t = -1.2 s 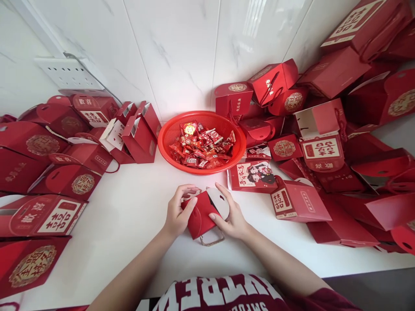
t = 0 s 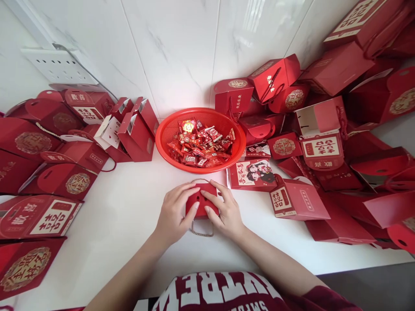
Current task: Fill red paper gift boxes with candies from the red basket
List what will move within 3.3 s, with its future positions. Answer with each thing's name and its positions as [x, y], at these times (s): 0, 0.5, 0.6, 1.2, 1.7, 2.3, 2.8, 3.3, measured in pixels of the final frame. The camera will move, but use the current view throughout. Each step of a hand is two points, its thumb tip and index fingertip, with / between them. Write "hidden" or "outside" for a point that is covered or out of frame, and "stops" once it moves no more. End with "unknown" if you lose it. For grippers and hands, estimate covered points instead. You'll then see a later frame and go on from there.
small red gift box with round gold emblem: [202, 200] [191, 209] [189, 210] [127, 192] [111, 180] [55, 110] [71, 111] [74, 113]
left hand: [195, 203]/[200, 189] [194, 216]/[195, 189] [196, 220]/[195, 190] [133, 189]/[126, 171] [117, 179]/[109, 162] [62, 107]/[26, 93] [83, 109]/[53, 94] [92, 114]/[68, 101]
right hand: [206, 208]/[202, 191] [202, 220]/[191, 213] [203, 219]/[192, 211] [209, 208]/[201, 208] [208, 207]/[200, 208] stops

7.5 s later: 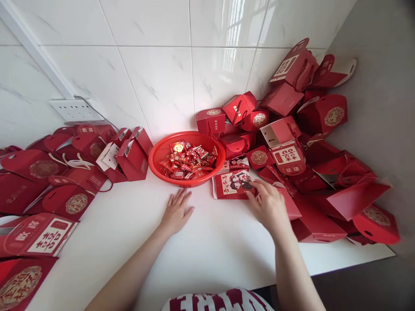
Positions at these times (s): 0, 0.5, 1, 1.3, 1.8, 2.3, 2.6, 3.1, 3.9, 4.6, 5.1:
red gift box with double-happiness label: [285, 204] [272, 224] [264, 239] [209, 221] [185, 218] [186, 220] [186, 221] [190, 221] [196, 218] [199, 224] [200, 221]
right hand: [248, 191]/[249, 183] [255, 207]/[256, 208] [248, 221]/[244, 227] [230, 214]/[227, 216] [209, 207]/[202, 209] [206, 218]/[199, 214] [204, 216]/[199, 217] [208, 216]/[206, 218] [205, 213]/[208, 216] [204, 206]/[198, 200] [212, 195]/[202, 208]

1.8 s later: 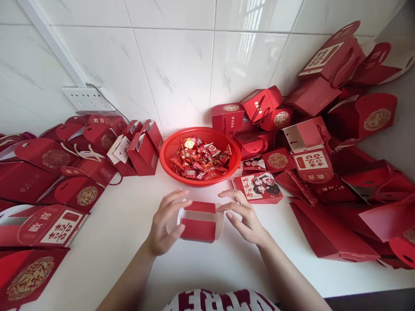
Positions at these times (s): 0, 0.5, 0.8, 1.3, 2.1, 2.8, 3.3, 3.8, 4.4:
red gift box with double-happiness label: [200, 221] [198, 221] [198, 222] [203, 223] [208, 219] [211, 227] [212, 223] [203, 204] [203, 204]
left hand: [181, 221]/[188, 201] [185, 206]/[178, 217] [187, 208]/[182, 221] [186, 233]/[187, 219] [207, 239]/[208, 238] [211, 248]/[213, 240] [212, 248]/[197, 196] [206, 219]/[197, 187] [203, 220]/[195, 186]
right hand: [227, 212]/[218, 213] [222, 222]/[214, 218] [219, 220]/[213, 221] [222, 220]/[221, 223] [219, 217]/[222, 219] [219, 210]/[212, 202] [227, 197]/[214, 210] [228, 187]/[224, 192] [206, 181]/[203, 182]

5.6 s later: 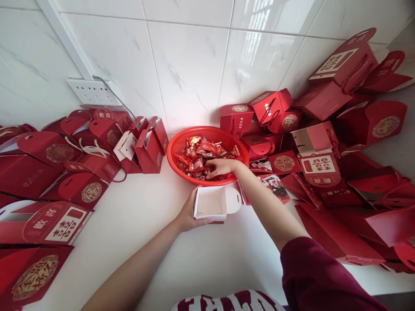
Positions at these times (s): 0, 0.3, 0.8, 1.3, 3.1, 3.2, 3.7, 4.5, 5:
dark red square candy packet: hidden [212, 167] [222, 167] [217, 175] [205, 209] stops
bright red wrapped candy: hidden hidden hidden hidden hidden hidden hidden [192, 170] [222, 164]
right hand: [208, 180]/[206, 171] [209, 173]/[210, 170] [224, 170]/[224, 167] [221, 174]/[219, 175] unknown

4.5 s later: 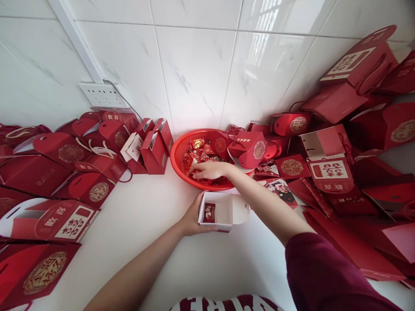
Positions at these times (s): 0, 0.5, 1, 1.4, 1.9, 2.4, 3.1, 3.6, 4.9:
bright red wrapped candy: [196, 172] [227, 167] [224, 190] [224, 215] stops
red candy packet with white label: hidden hidden hidden hidden hidden hidden [227, 166] [226, 169] [218, 216]
right hand: [195, 176]/[191, 176] [225, 167]/[222, 163] [222, 178]/[214, 186] [222, 163]/[214, 169] [224, 167]/[215, 159] [236, 164]/[229, 168] [234, 167]/[226, 164] [226, 169]/[230, 174] [256, 199]/[241, 190]

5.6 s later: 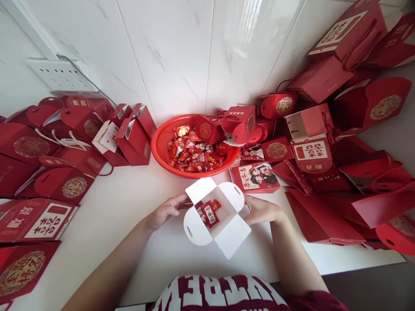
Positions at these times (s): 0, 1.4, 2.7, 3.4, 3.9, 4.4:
red gift box with double-happiness label: [214, 214] [202, 208] [166, 220] [128, 203] [25, 130] [32, 142]
left hand: [182, 214]/[201, 195] [190, 211]/[197, 197] [165, 222]/[171, 200] [131, 204]/[129, 186] [33, 129]/[10, 109] [38, 145]/[21, 122]
right hand: [240, 226]/[224, 193] [214, 212]/[209, 203] [189, 254]/[175, 242] [196, 240]/[184, 232] [199, 233]/[187, 225] [199, 233]/[187, 226]

